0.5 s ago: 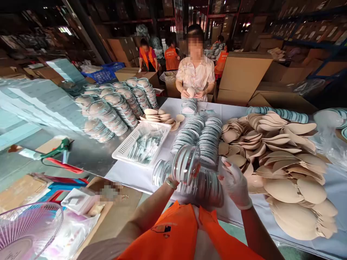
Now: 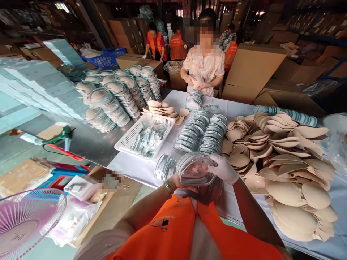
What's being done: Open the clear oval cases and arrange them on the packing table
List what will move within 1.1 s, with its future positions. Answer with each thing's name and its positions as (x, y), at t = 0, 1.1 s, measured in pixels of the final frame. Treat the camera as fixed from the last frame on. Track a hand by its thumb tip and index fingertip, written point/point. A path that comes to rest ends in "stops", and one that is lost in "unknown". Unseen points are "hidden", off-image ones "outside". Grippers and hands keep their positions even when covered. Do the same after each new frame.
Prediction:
stack of clear oval cases: (195, 170) (182, 143)
left hand: (193, 163)/(201, 165) (159, 154)/(164, 156)
right hand: (203, 166)/(202, 158) (188, 143)/(192, 142)

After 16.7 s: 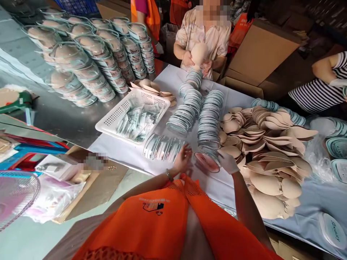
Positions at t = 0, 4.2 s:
stack of clear oval cases: (162, 148) (173, 147)
left hand: (191, 152)/(190, 145) (164, 146)/(171, 148)
right hand: (216, 154)/(212, 153) (187, 141)/(190, 139)

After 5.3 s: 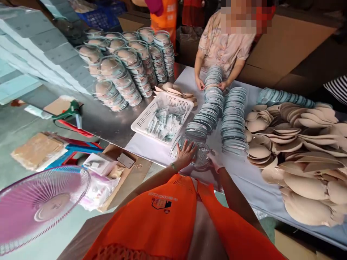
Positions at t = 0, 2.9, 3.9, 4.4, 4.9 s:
clear oval case: (202, 155) (210, 168) stops
white oval logo card: hidden (218, 150) (282, 177) (289, 186) (278, 177)
left hand: (194, 160)/(197, 146) (222, 154)/(216, 153) (287, 185)/(271, 185) (294, 195)/(276, 196) (279, 186)/(264, 187)
right hand: (206, 154)/(207, 151) (231, 153)/(230, 149) (289, 183)/(280, 180) unknown

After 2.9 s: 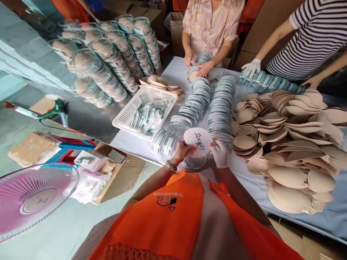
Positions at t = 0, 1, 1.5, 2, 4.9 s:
clear oval case: (195, 160) (195, 160) (195, 160) (195, 160) (209, 144)
white oval logo card: (198, 142) (260, 166) (267, 175) (258, 167) (208, 144)
left hand: (200, 145)/(196, 145) (262, 174)/(247, 175) (269, 184)/(253, 185) (255, 176)/(243, 177) (192, 130)/(197, 126)
right hand: (211, 144)/(212, 140) (267, 172)/(261, 169) unknown

